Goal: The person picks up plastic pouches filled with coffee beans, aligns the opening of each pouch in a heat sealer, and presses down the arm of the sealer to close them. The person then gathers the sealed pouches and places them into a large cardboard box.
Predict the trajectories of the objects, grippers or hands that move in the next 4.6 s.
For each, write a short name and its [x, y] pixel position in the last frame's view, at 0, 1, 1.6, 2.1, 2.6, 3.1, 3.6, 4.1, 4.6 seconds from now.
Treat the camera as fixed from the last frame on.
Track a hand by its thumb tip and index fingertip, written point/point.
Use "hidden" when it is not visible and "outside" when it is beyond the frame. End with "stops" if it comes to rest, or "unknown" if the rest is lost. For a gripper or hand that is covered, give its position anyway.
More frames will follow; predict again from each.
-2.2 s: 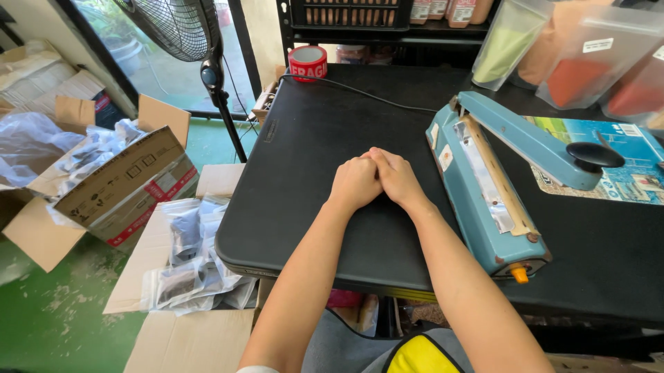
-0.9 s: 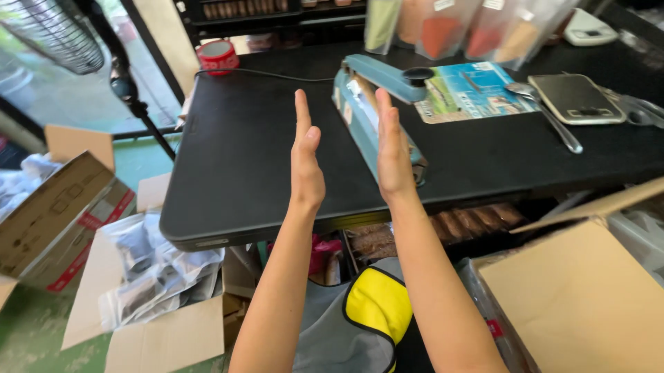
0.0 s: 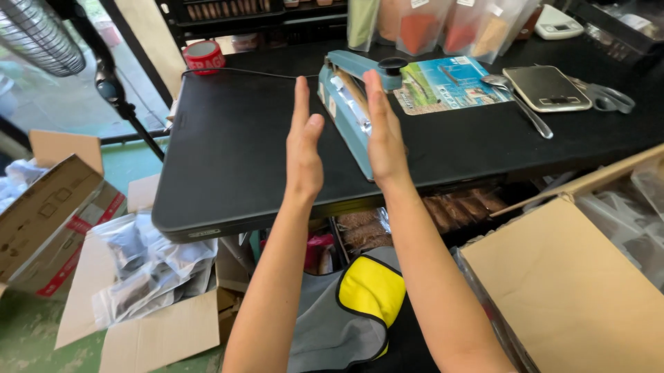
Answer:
frosted pouch of coffee beans: hidden hidden hidden hidden hidden outside outside outside [504, 229]
left hand: [316, 117]/[301, 82] [210, 148]/[187, 113] [256, 197]/[247, 182] [405, 236]/[401, 198] outside outside outside outside [474, 250]/[486, 216]
right hand: [377, 92]/[371, 72] [246, 137]/[250, 110] [258, 202]/[255, 188] [399, 236]/[394, 220] outside outside outside outside [503, 249]/[511, 261]

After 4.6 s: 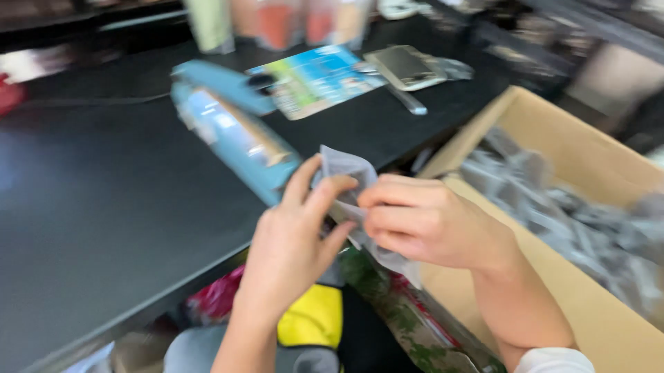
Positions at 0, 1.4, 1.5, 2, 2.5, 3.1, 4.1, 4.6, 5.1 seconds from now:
frosted pouch of coffee beans: [358, 202] [108, 140] stops
frosted pouch of coffee beans: hidden hidden hidden hidden [505, 235] [514, 234] [425, 169] [70, 161] [70, 161]
frosted pouch of coffee beans: hidden hidden hidden [435, 182] [433, 184] [434, 183] [389, 160] [153, 196] [147, 204]
left hand: [350, 227]/[350, 189] [421, 173]/[420, 147] [469, 181]/[472, 162] [466, 211]/[455, 199] [469, 211]/[458, 199] [470, 203]/[461, 189] [414, 233]/[392, 158] [168, 235]/[135, 184] [130, 236]/[136, 197]
right hand: [365, 223]/[377, 231] [424, 146]/[424, 144] [487, 163]/[483, 155] [514, 207]/[516, 206] [513, 223]/[512, 209] [515, 253]/[520, 258] [456, 173]/[459, 191] [166, 169]/[189, 171] [160, 156]/[164, 149]

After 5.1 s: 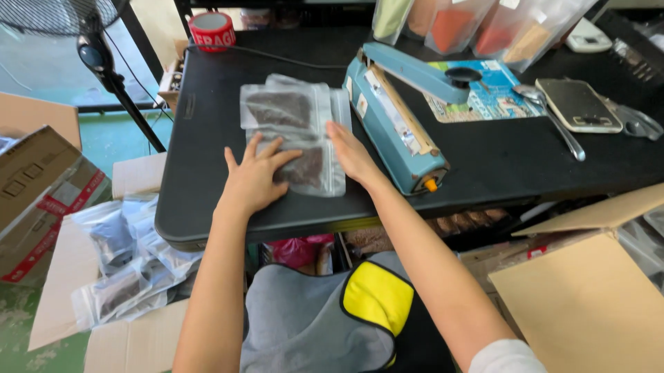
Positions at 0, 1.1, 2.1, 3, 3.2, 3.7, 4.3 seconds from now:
frosted pouch of coffee beans: [306, 166] hidden [310, 118] stops
frosted pouch of coffee beans: hidden [607, 291] outside [319, 170] [318, 168] [337, 175] [337, 175]
frosted pouch of coffee beans: hidden [612, 261] [586, 190] hidden hidden hidden hidden
left hand: [284, 189]/[298, 157] [606, 242]/[620, 229] [593, 216]/[570, 180] [320, 165]/[308, 148] [342, 164]/[335, 152] [640, 262]/[629, 259] [628, 283]/[616, 268]
right hand: [330, 128]/[328, 122] [574, 262]/[587, 275] outside [330, 191]/[341, 168] [363, 188]/[362, 161] outside [651, 275]/outside

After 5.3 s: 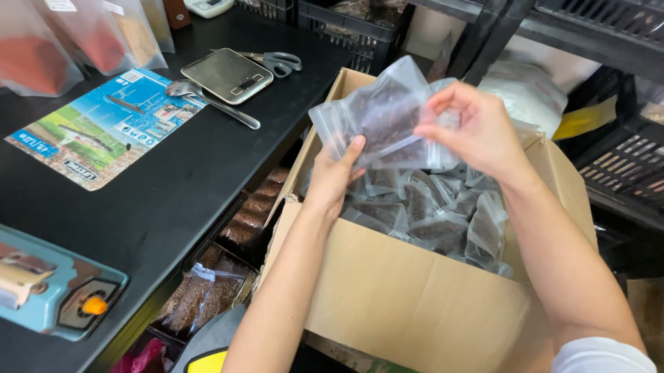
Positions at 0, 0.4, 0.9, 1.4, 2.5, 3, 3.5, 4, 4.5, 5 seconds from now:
blue heat sealer: [52, 285] [52, 285] [52, 285] [52, 285] outside [9, 219] [8, 215] [1, 222] [4, 224] outside
frosted pouch of coffee beans: [368, 122] [268, 141] outside outside outside outside outside outside outside outside
frosted pouch of coffee beans: [441, 124] [404, 118] outside hidden outside stops
left hand: [361, 137]/[355, 130] [232, 158]/[224, 155] outside outside outside outside outside outside outside outside
right hand: [414, 132]/[424, 114] [402, 119]/[377, 87] outside outside outside [13, 203]/outside [18, 200]/outside [35, 202]/[21, 221] [29, 209]/[36, 227] [23, 209]/[26, 231]

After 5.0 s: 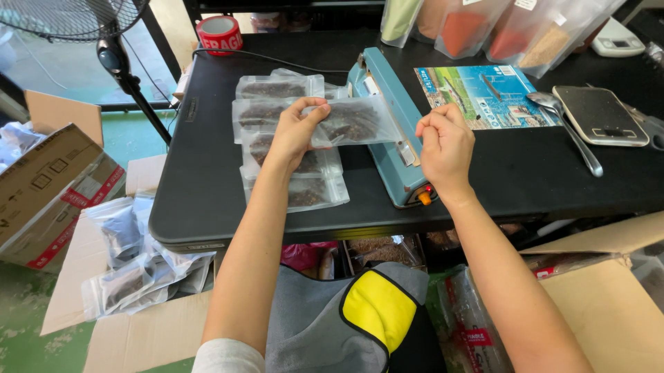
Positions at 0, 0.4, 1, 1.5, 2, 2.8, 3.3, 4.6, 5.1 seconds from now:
blue heat sealer: [392, 122] [396, 115] [385, 113] [379, 114] [379, 115] [383, 117] [385, 113] [392, 126] [385, 127]
frosted pouch of coffee beans: [303, 193] [303, 193] [303, 193] [303, 193] [303, 193] [303, 193] [303, 193] [317, 179] [342, 128]
frosted pouch of coffee beans: [355, 121] [315, 90] [252, 127] stops
frosted pouch of coffee beans: [265, 153] [265, 153] [311, 138] [339, 120] [338, 120] [344, 121] [347, 114] [291, 109] [291, 109]
left hand: [327, 107]/[324, 103] [296, 70]/[268, 56] [255, 113]/[240, 142] [299, 107]/[292, 131] [304, 108]/[298, 132] [308, 112]/[311, 132] [311, 105]/[309, 125] [268, 158]/[249, 187] [312, 113]/[304, 140]
right hand: [431, 125]/[420, 137] [438, 78]/[423, 91] [393, 39]/[424, 95] [396, 95]/[428, 113] [403, 106]/[430, 128] [409, 114]/[423, 140] [398, 106]/[420, 136] [406, 82]/[444, 114] [404, 99]/[437, 129]

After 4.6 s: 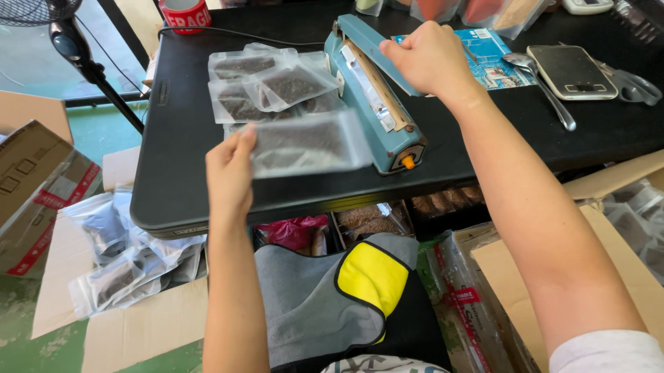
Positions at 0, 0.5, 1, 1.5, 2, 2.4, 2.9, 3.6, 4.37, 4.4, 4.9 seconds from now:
blue heat sealer: [373, 88] [366, 91] [366, 92] [364, 93] [369, 92] [369, 91] [375, 94] [366, 122] stops
frosted pouch of coffee beans: [303, 145] [324, 94] [324, 97] [322, 96] [323, 99] [327, 102] [321, 98] [56, 203] [151, 287] [151, 285] [149, 299]
left hand: [251, 130]/[234, 161] [291, 83]/[285, 111] [291, 84]/[282, 112] [290, 84]/[281, 113] [296, 89]/[288, 109] [300, 95]/[278, 96] [285, 83]/[273, 86] [29, 181]/[2, 189] [161, 256]/[146, 250] [161, 248]/[147, 241] [273, 105]/[266, 128]
right hand: [384, 42]/[424, 71] [384, 61]/[418, 88] [386, 78]/[414, 107] [386, 80]/[413, 108] [393, 80]/[411, 116] [395, 80]/[410, 119] [392, 55]/[409, 73] [228, 82]/[239, 90] [159, 189]/[151, 178] [167, 181]/[160, 171] [322, 78]/[318, 64]

